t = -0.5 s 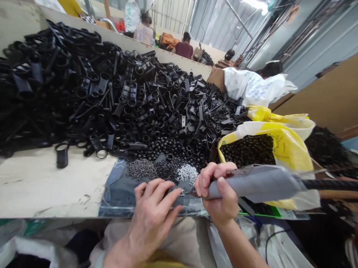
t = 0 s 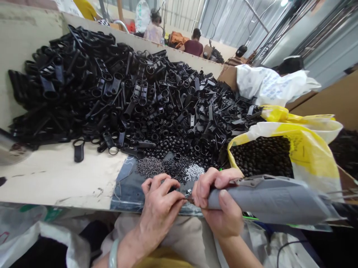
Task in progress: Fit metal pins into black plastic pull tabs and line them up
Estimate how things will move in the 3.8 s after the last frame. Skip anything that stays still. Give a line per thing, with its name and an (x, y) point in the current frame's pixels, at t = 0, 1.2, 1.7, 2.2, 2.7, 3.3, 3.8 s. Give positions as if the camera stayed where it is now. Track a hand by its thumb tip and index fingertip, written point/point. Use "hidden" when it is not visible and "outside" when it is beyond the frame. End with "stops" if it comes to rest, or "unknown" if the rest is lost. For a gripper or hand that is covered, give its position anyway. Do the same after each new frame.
gray electric screwdriver: (264, 201) (264, 208) (262, 207) (257, 207) (254, 206) (230, 198) (221, 190)
black plastic pull tab: (172, 193) (171, 196) (170, 195) (171, 197) (168, 199) (165, 189) (162, 186)
left hand: (181, 192)/(184, 201) (181, 197)/(183, 204) (180, 196)/(182, 203) (180, 196)/(181, 204) (171, 200)/(174, 196) (172, 197)/(175, 197) (173, 196)/(174, 202)
right hand: (222, 187)/(223, 188) (217, 194)/(218, 192) (215, 193)/(217, 191) (211, 194)/(213, 190) (211, 192)/(212, 189) (193, 189)/(197, 187) (184, 186)/(190, 185)

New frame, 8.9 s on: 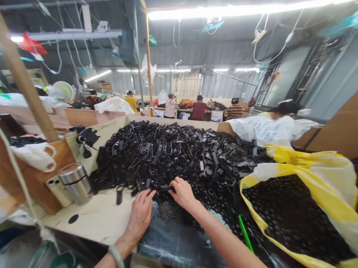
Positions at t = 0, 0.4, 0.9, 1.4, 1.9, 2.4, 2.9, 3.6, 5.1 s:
flat black plastic pull tab: (166, 189) (177, 179) (182, 151) (171, 144) hidden hidden hidden hidden hidden
left hand: (149, 200)/(155, 191) (148, 203)/(156, 193) (146, 204)/(154, 193) (146, 206)/(153, 190) (142, 190)/(132, 175) (158, 173)/(150, 162) (156, 174)/(154, 167) (155, 173)/(153, 165) (159, 203)/(160, 196)
right hand: (169, 189)/(171, 186) (182, 178)/(182, 180) (185, 152)/(185, 149) (169, 148)/(172, 142) (160, 155)/(159, 152) (162, 166)/(162, 164) (172, 143)/(171, 140) (176, 165)/(174, 158) (186, 175)/(180, 166)

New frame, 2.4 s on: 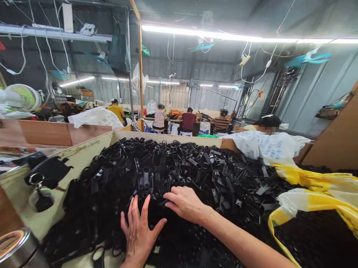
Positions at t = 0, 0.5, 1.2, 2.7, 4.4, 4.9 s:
left hand: (159, 214)/(148, 197) (157, 215)/(153, 202) (155, 215)/(152, 201) outside/(170, 262) unknown
right hand: (167, 204)/(166, 199) (178, 170)/(176, 164) (183, 199)/(180, 188) (202, 217)/(192, 203) outside outside

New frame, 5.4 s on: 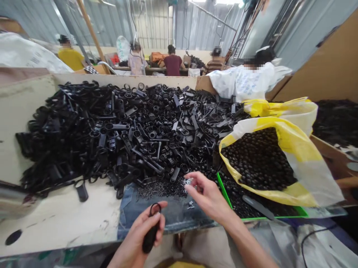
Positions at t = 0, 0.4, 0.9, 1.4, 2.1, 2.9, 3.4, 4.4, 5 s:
black plastic pull tab with ring: (151, 230) (150, 227) (143, 234) (127, 217) (142, 223) (156, 223) (143, 247) (143, 248) (141, 242)
small black-handled metal pin tool: (191, 184) (179, 173) (191, 174) (164, 193) (156, 219) hidden hidden (174, 206) (187, 172)
left hand: (161, 211)/(164, 204) (154, 214)/(163, 201) (148, 221)/(157, 206) (138, 209)/(141, 207) (131, 222)/(148, 201) (144, 218)/(164, 198) (130, 236)/(156, 210) (130, 239)/(153, 212) (125, 237)/(147, 210)
right hand: (190, 184)/(187, 179) (175, 173)/(174, 177) (181, 174)/(179, 175) (172, 190)/(159, 188) (164, 211)/(149, 206) (174, 214)/(161, 206) (208, 221)/(188, 210) (183, 200)/(168, 193) (185, 171)/(185, 171)

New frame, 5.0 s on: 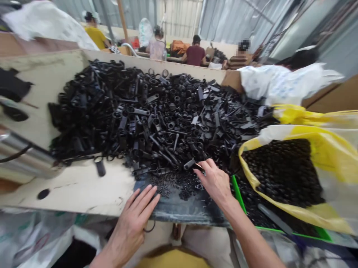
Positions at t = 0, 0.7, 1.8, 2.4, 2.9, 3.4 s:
black plastic pull tab with ring: (149, 226) (152, 222) (168, 223) (171, 249) (170, 221) (162, 237)
small black-handled metal pin tool: (200, 168) (177, 211) (180, 221) hidden hidden hidden
left hand: (134, 218)/(158, 197) (166, 214)/(166, 209) (171, 238)/(179, 212) (178, 263)/outside (163, 230)/(175, 215) (176, 230)/(175, 228)
right hand: (198, 168)/(197, 167) (168, 212)/(166, 220) (186, 218)/(175, 215) (184, 256)/(173, 249) (172, 212)/(172, 208) (171, 208)/(168, 212)

